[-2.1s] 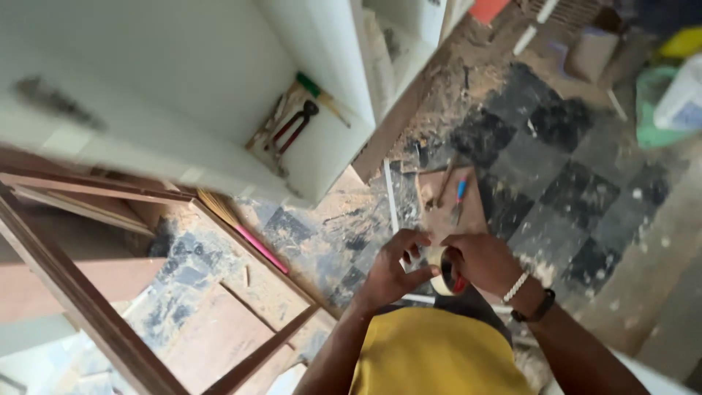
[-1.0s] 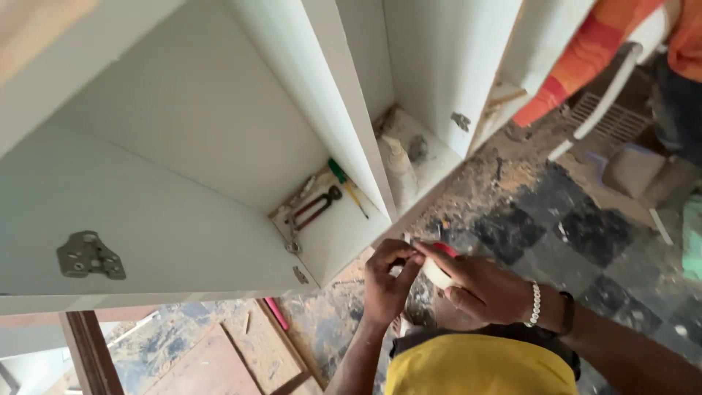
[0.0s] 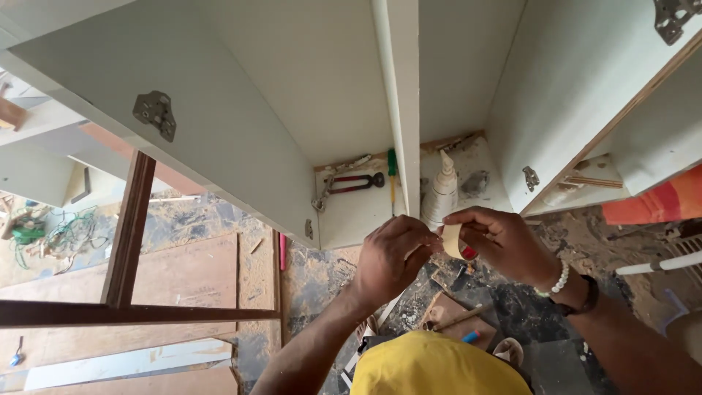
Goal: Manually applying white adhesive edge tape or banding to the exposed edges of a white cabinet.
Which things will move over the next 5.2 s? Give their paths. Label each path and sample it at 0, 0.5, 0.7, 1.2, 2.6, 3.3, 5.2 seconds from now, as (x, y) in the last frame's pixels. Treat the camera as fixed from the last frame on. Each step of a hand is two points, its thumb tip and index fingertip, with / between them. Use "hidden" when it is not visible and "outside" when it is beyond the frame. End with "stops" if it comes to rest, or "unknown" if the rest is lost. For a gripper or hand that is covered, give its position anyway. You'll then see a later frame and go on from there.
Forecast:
masking tape roll with red core: (458, 241) (482, 147) (498, 68) (486, 19) hidden (446, 70) hidden
left hand: (434, 250)/(435, 244) (420, 171)/(420, 171) (403, 96)/(404, 91) (362, 39)/(366, 38) outside outside (418, 17)/outside
right hand: (460, 233)/(447, 222) (466, 174)/(457, 113) (475, 115)/(445, 56) (474, 39)/(466, 12) outside/(401, 3) outside/(402, 18) unknown

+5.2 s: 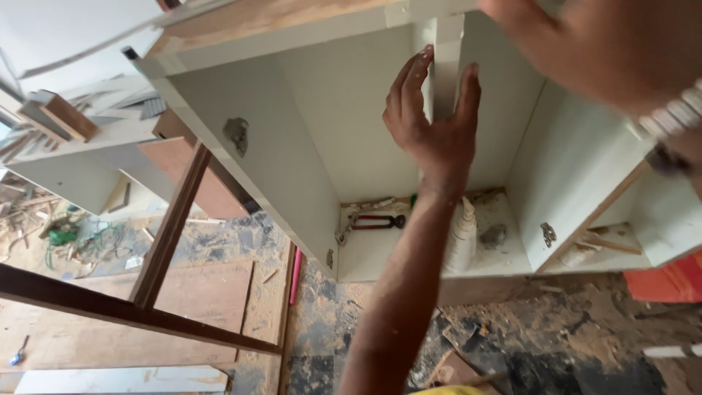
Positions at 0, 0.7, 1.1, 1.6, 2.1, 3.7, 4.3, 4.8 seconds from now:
masking tape roll with red core: hidden (519, 361) (504, 343) (505, 345) (525, 369) (488, 294) (450, 367) (450, 368)
left hand: (470, 72)/(430, 56) (426, 230)/(420, 225) (427, 233)/(422, 230) (432, 278)/(421, 264) (428, 278)/(422, 276) (340, 367)/(348, 391) (442, 356)/(439, 343) outside

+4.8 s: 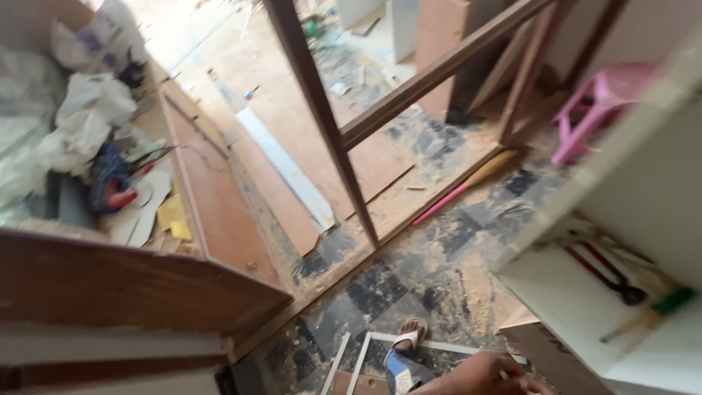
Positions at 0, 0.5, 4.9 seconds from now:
masking tape roll with red core: (546, 379) (528, 377) (531, 394)
left hand: (519, 381)/(517, 385) (491, 337)/(478, 344) (519, 341)/(517, 378)

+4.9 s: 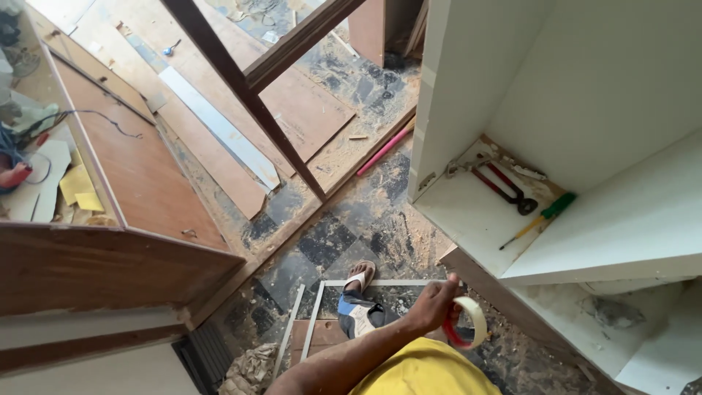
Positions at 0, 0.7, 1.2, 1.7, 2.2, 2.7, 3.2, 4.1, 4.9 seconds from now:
masking tape roll with red core: (466, 323) (487, 316) (505, 311) (509, 351) (507, 345) (518, 360) (523, 357) (497, 328) (524, 312)
left hand: (453, 277)/(455, 311) (488, 269)/(490, 284) (492, 299)/(501, 287) (499, 320)/(497, 314) (503, 316)/(502, 316) (501, 329)/(503, 328) (501, 313)/(499, 312) (500, 309)/(492, 301) (514, 290)/(508, 287)

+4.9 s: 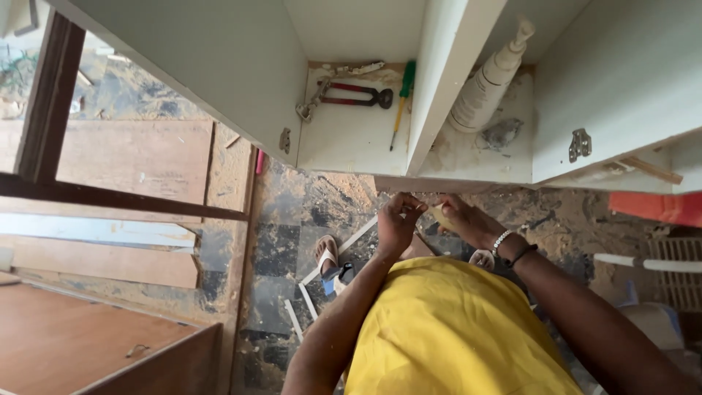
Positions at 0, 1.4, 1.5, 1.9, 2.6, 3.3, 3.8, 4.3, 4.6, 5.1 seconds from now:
masking tape roll with red core: (444, 215) (456, 162) (457, 162) (458, 163) (456, 159) (493, 188) (514, 246) (502, 246) (499, 245) (446, 222)
left hand: (424, 206)/(417, 206) (411, 164)/(408, 165) (411, 165)/(410, 164) (419, 159)/(405, 151) (431, 175)/(417, 162) (430, 161)/(412, 160) (424, 156)/(410, 165) (430, 155)/(409, 155) (431, 151)/(407, 152) (456, 235)/(442, 196)
right hand: (445, 210)/(440, 202) (438, 170)/(433, 166) (439, 171)/(434, 167) (440, 175)/(436, 175) (433, 174)/(434, 173) (492, 177)/(481, 185) (527, 230)/(510, 233) (512, 232)/(498, 233) (503, 231)/(492, 229) (451, 247)/(447, 188)

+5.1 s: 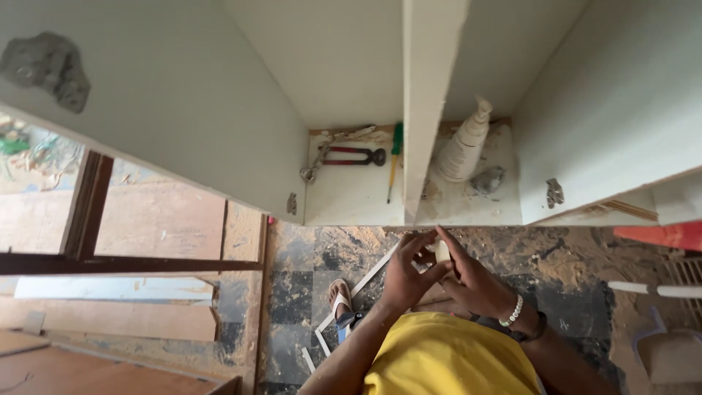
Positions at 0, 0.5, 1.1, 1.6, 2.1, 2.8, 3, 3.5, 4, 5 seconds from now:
masking tape roll with red core: (442, 256) (437, 265) (453, 238) (475, 211) (463, 234) (472, 202) (473, 202) (464, 184) (460, 205) (451, 251)
left hand: (450, 266)/(436, 233) (434, 250)/(434, 250) (418, 240)/(418, 245) (370, 230)/(376, 227) (402, 229)/(399, 229) (397, 207)/(397, 209) (399, 207)/(399, 207) (409, 196)/(410, 197) (407, 183)/(410, 174) (428, 266)/(419, 245)
right hand: (448, 279)/(441, 226) (450, 261)/(429, 232) (454, 225)/(447, 221) (463, 228)/(458, 221) (439, 245)/(438, 218) (435, 214)/(439, 209) (435, 212)/(437, 208) (432, 202)/(429, 196) (440, 179)/(439, 177) (497, 263)/(450, 214)

